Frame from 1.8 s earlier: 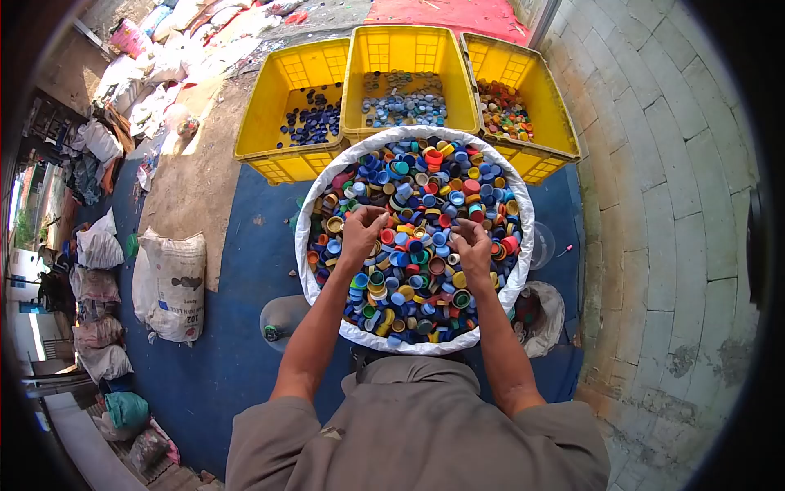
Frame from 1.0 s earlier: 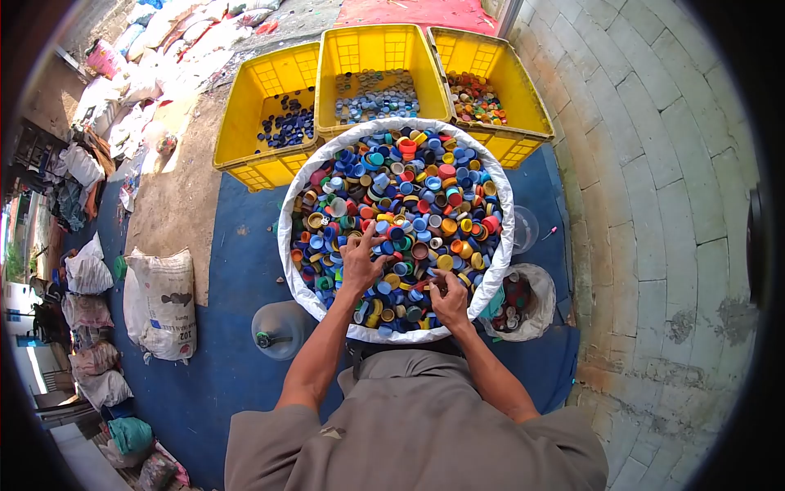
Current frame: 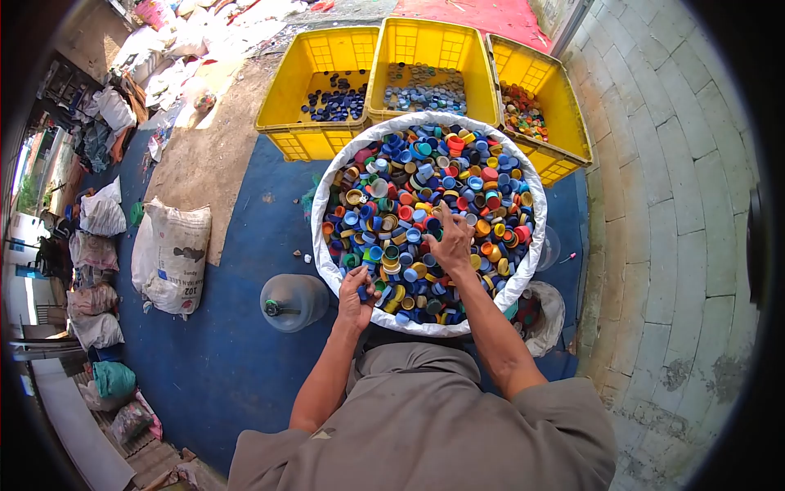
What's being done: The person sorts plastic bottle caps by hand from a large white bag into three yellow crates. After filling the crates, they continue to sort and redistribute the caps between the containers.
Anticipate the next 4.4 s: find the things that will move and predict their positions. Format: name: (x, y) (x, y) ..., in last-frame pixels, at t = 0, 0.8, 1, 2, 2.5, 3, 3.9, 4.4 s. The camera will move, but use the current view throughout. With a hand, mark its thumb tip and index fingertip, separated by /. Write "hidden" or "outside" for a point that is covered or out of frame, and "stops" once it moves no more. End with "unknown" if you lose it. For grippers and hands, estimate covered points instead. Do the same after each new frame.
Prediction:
handful of dark blue bottle caps: (364, 292) (356, 218) (358, 214) (345, 279) (394, 256) (410, 262) (433, 166) hidden
handful of dark blue bottle caps: (454, 267) (442, 284) (439, 286) (433, 269) (429, 260) (466, 272) (470, 180) hidden
left hand: (364, 268)/(363, 269) (374, 218)/(356, 202) (376, 216)/(359, 200) (336, 255)/(346, 258) (421, 252)/(415, 249) (415, 238)/(423, 240) (423, 152)/(436, 151) (366, 171)/(384, 168)
right hand: (428, 236)/(444, 202) (456, 269)/(447, 266) (451, 273)/(442, 268) (376, 233)/(378, 199) (417, 259)/(441, 222) (475, 258)/(466, 249) (483, 189)/(470, 166) (480, 210)/(483, 192)

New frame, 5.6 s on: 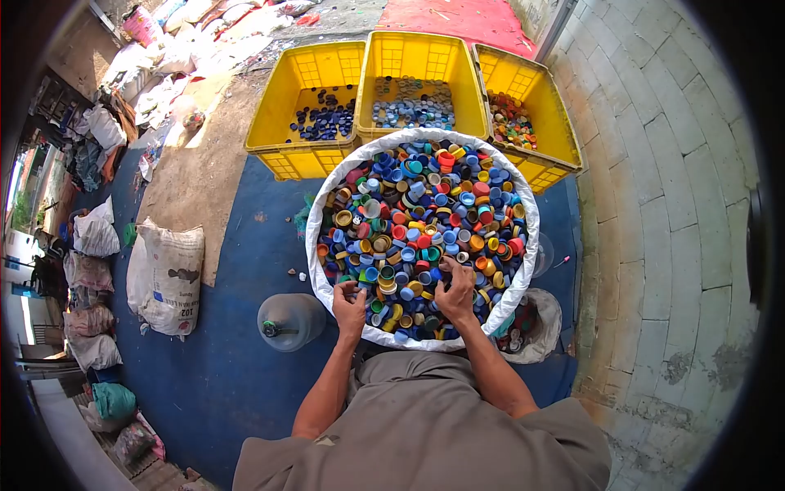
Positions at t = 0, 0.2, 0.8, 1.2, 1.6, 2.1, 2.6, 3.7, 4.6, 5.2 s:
handful of dark blue bottle caps: (351, 293) (354, 294) (340, 277) (344, 276) (347, 275) (352, 274) (356, 309) hidden (348, 322) (248, 375)
handful of dark blue bottle caps: hidden hidden (455, 274) (450, 299) (458, 300) hidden hidden (454, 288) (411, 305) (300, 364)
left hand: (365, 290)/(355, 285) (367, 289)/(358, 283) (353, 274)/(340, 265) (356, 258)/(343, 232) (355, 253)/(350, 228) (360, 270)/(352, 263) (350, 290)/(356, 291) (395, 174)/(379, 156) (334, 308)/(348, 302) (241, 377)/(248, 359)
right hand: (443, 283)/(446, 260) (445, 286)/(447, 252) (444, 275)/(452, 252) (465, 291)/(458, 285) (465, 292)/(461, 286) (436, 221)/(447, 199) (423, 207)/(433, 177) (464, 283)/(451, 269) (426, 304)/(403, 285) (305, 382)/(296, 347)

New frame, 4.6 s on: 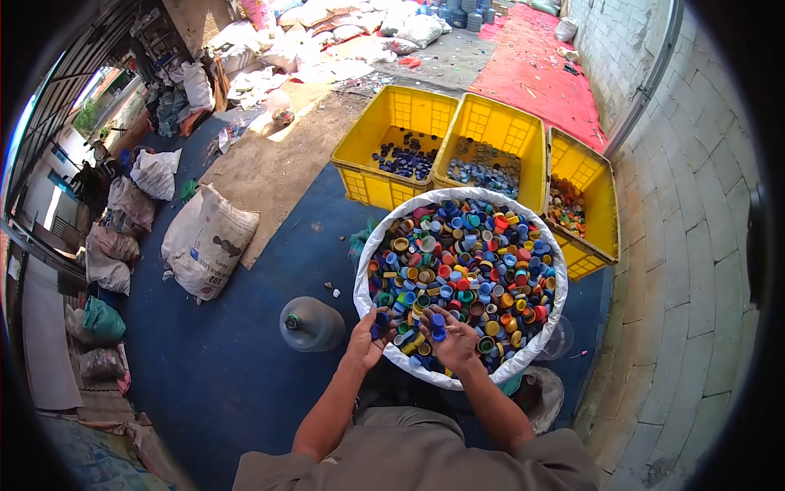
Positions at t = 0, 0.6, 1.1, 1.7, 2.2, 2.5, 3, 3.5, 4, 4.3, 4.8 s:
handful of dark blue bottle caps: (379, 325) (268, 339) (210, 295) (225, 194) (279, 134) (316, 111) hidden hidden hidden hidden hidden
handful of dark blue bottle caps: (438, 327) (321, 347) (243, 299) (245, 211) (290, 152) (320, 129) hidden hidden hidden hidden hidden
left hand: (372, 309)/(385, 309) (260, 339)/(274, 326) (201, 285)/(213, 282) (223, 183)/(233, 186) (281, 121)/(289, 130) (321, 100)/(326, 110) (363, 78)/(367, 95) (390, 51)/(391, 56) (440, 53)/(436, 54) (463, 60)/(459, 59) (509, 84)/(512, 85)
right hand: (451, 329)/(437, 308) (319, 363)/(323, 331) (243, 313)/(245, 287) (240, 220)/(252, 206) (285, 156)/(297, 150) (316, 131)/(326, 128) (353, 121)/(359, 130) (387, 76)/(392, 80) (422, 76)/(424, 79) (440, 70)/(440, 72) (471, 76)/(469, 80)

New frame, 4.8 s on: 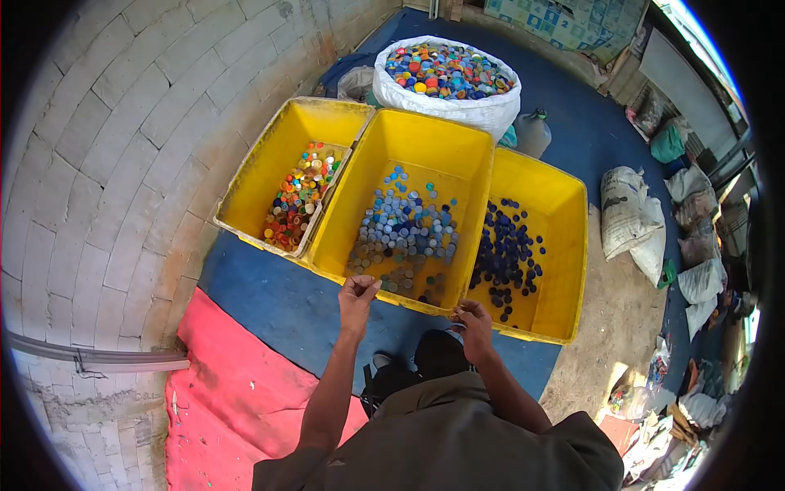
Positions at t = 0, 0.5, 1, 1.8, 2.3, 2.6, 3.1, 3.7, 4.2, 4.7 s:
handful of dark blue bottle caps: hidden hidden hidden (380, 237) (369, 235) (377, 238) (396, 222) (396, 224) (382, 226) (383, 227)
left hand: (377, 283)/(371, 281) (382, 247)/(377, 238) (384, 254)/(385, 237) (387, 241)/(384, 238) (381, 234)/(374, 236) (388, 237)/(383, 239) (391, 228)/(395, 216) (397, 224)/(396, 214) (385, 216)/(384, 217) (389, 217)/(385, 219)
right hand: (460, 310)/(461, 304) (449, 251)/(450, 246) (443, 246)/(444, 244) (415, 232)/(422, 227) (405, 226)/(408, 209) (406, 229)/(410, 212) (432, 233)/(429, 230) (422, 234)/(427, 234) (415, 223)/(421, 216) (415, 224)/(422, 216)

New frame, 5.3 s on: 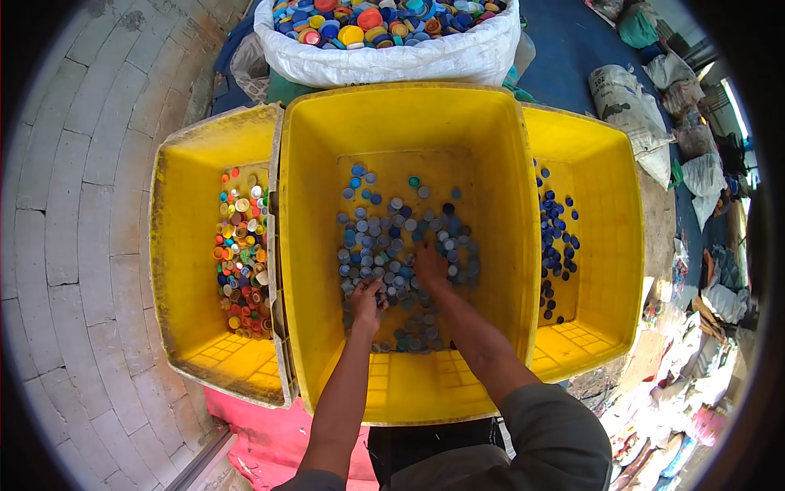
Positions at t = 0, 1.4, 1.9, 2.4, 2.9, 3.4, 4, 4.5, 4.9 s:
handful of dark blue bottle caps: (379, 297) (384, 305) (385, 304) (382, 305) (374, 270) (392, 227) (393, 225) (396, 226) (405, 260)
handful of dark blue bottle caps: hidden hidden hidden hidden (430, 266) (459, 288) (456, 214) (451, 206) (466, 262)
left hand: (380, 279)/(377, 281) (385, 288)/(383, 289) (386, 289)/(385, 289) (384, 291)/(382, 291) (386, 266)/(377, 261) (398, 231)/(383, 219) (400, 229)/(388, 220) (401, 233)/(394, 217) (410, 241)/(407, 240)
right hand: (420, 257)/(422, 246) (419, 272)/(428, 258) (418, 271)/(416, 255) (409, 262)/(423, 250) (425, 261)/(427, 259) (468, 267)/(459, 277) (451, 217)/(465, 210) (448, 206)/(459, 197) (482, 248)/(467, 244)

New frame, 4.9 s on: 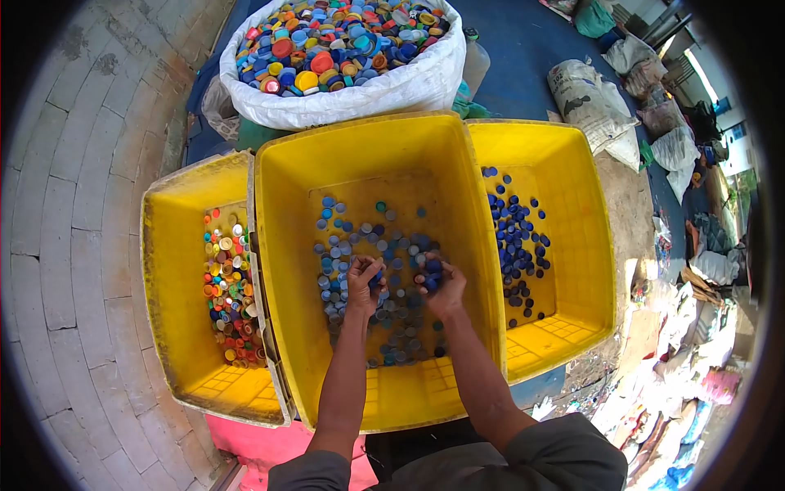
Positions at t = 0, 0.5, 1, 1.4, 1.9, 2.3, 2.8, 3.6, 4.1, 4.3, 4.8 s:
handful of dark blue bottle caps: (375, 280) (398, 286) (420, 291) (449, 394) (511, 442) (569, 398) (616, 349) hidden hidden hidden hidden
handful of dark blue bottle caps: (432, 275) (452, 363) (463, 352) (478, 372) (558, 429) (609, 388) (648, 321) hidden hidden hidden hidden
orange-red bottle cap: (417, 278) (421, 279) (459, 314) (503, 356) (576, 426) (630, 380) (666, 308) hidden hidden hidden hidden
left hand: (378, 263)/(375, 262) (426, 277)/(410, 280) (419, 264)/(428, 278) (446, 358)/(457, 363) (516, 417)/(527, 424) (573, 381)/(577, 382) (611, 346)/(616, 334) (622, 292)/(626, 287) (620, 146)/(619, 145) (604, 112)/(604, 112) (536, 9)/(537, 9)
right hand: (445, 261)/(431, 259) (458, 337)/(451, 357) (454, 334)/(453, 338) (454, 393)/(446, 355) (577, 410)/(559, 404) (627, 368)/(613, 365) (658, 292)/(645, 302) (649, 239)/(648, 238) (630, 133)/(627, 130) (612, 83)/(609, 82) (542, 6)/(533, 2)

